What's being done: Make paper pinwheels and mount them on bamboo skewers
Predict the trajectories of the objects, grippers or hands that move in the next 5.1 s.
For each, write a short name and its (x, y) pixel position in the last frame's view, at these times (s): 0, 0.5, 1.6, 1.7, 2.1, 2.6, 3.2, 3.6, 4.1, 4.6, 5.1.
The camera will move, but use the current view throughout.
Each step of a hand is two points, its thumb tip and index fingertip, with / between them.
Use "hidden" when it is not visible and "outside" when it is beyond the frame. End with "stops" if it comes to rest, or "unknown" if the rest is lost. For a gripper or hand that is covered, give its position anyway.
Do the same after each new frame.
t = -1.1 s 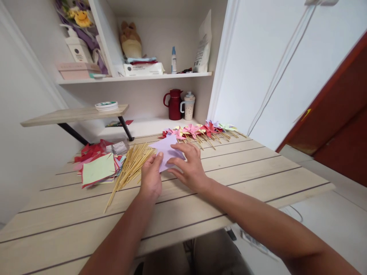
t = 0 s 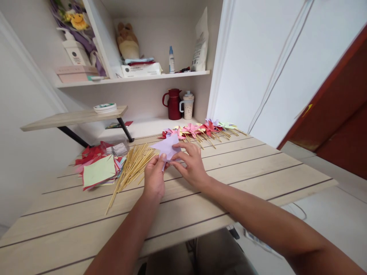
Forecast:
lavender pinwheel paper: (167, 148) (167, 149) (170, 148) (171, 148) (171, 150) (170, 150) (176, 156) (177, 154) (177, 151) (176, 158) (176, 155)
left hand: (168, 154)/(166, 156) (169, 154)/(167, 157) (173, 155)/(170, 158) (173, 155)/(171, 158) (175, 156)/(172, 157) (168, 155)/(166, 155) (174, 159)/(175, 159) (173, 156)/(167, 148) (175, 155)/(173, 155) (175, 157)/(174, 158) (177, 158)/(174, 160)
right hand: (170, 161)/(172, 161) (173, 158)/(174, 159) (179, 153)/(182, 158) (180, 152)/(183, 158) (181, 153)/(184, 159) (181, 150)/(183, 137) (178, 161)/(178, 157) (177, 156)/(178, 155) (179, 155)/(178, 153) (176, 157)/(176, 156) (178, 158)/(178, 156)

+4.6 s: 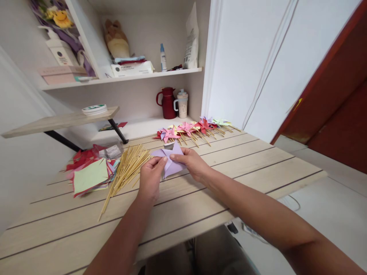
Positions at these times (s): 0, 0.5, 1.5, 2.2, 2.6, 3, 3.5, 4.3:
left hand: (168, 158)/(167, 159) (171, 158)/(168, 161) (169, 159)/(170, 163) (171, 160)/(170, 163) (167, 159)/(168, 165) (166, 159)/(167, 168) (163, 159)/(166, 164) (171, 159)/(169, 160)

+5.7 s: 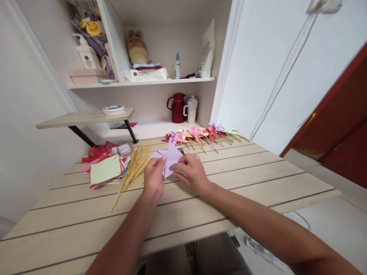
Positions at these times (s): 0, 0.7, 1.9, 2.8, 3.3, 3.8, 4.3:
lavender pinwheel paper: (169, 157) (171, 156) (172, 157) (179, 160) (188, 147) (180, 156) (180, 157)
left hand: (168, 156)/(166, 160) (171, 157)/(169, 162) (172, 157)/(172, 159) (179, 160)/(180, 164) (177, 156)/(175, 153) (184, 159)/(180, 154) (181, 159)/(177, 156)
right hand: (172, 171)/(170, 168) (177, 162)/(177, 165) (178, 162)/(182, 162) (179, 163)/(182, 162) (189, 150)/(190, 149) (179, 159)/(181, 158) (179, 160)/(181, 158)

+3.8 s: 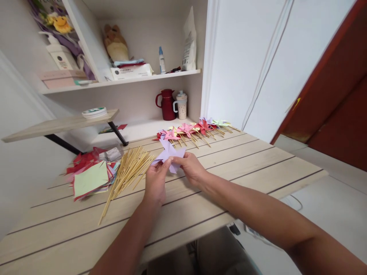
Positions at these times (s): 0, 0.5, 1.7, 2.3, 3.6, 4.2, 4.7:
lavender pinwheel paper: (169, 155) (169, 156) (156, 156) (161, 156) (165, 157) (155, 156) (157, 156)
left hand: (173, 158)/(169, 154) (170, 159)/(166, 156) (156, 157)/(154, 156) (163, 159)/(160, 156) (167, 157)/(164, 155) (155, 158)/(151, 156) (157, 158)/(155, 155)
right hand: (168, 159)/(170, 158) (168, 160)/(171, 158) (165, 168)/(164, 165) (167, 160)/(172, 165) (170, 157)/(173, 161) (183, 142)/(180, 139) (183, 141)/(181, 137)

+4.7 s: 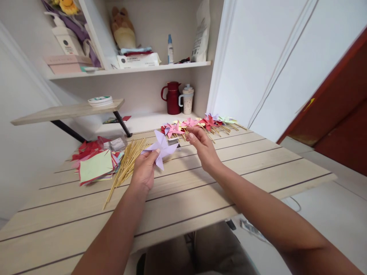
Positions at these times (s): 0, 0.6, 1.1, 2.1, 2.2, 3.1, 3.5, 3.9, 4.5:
lavender pinwheel paper: (161, 148) (177, 156) (175, 154) (169, 156) (169, 156) (176, 146) (174, 147) (173, 148) (171, 148)
left hand: (161, 149)/(159, 147) (179, 157)/(177, 152) (177, 156)/(174, 151) (172, 156)/(175, 155) (172, 157)/(175, 156) (177, 153)/(170, 143) (177, 153)/(172, 148) (175, 153)/(171, 150) (172, 151)/(168, 148)
right hand: (189, 134)/(186, 130) (180, 144)/(180, 132) (176, 155)/(175, 146) (174, 155)/(175, 154) (175, 154)/(176, 155) (179, 147)/(184, 149) (177, 149)/(182, 151) (175, 151)/(181, 152) (177, 147)/(178, 147)

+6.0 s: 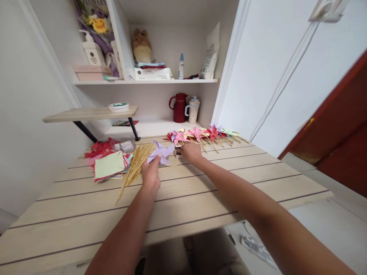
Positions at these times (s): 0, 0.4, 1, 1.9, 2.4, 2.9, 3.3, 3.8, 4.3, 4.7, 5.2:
lavender pinwheel paper: (161, 153) (162, 153) (163, 153) (172, 155) stops
left hand: (162, 154)/(157, 153) (162, 155)/(158, 153) (163, 155)/(158, 153) (174, 158)/(167, 153) (174, 158)/(168, 154) stops
right hand: (179, 151)/(182, 153) (179, 152)/(180, 151) (184, 153)/(186, 155) (191, 162)/(189, 161) (189, 165)/(187, 162) (189, 165)/(188, 161) (190, 164)/(188, 161) (188, 165)/(187, 162) (188, 165)/(187, 164) stops

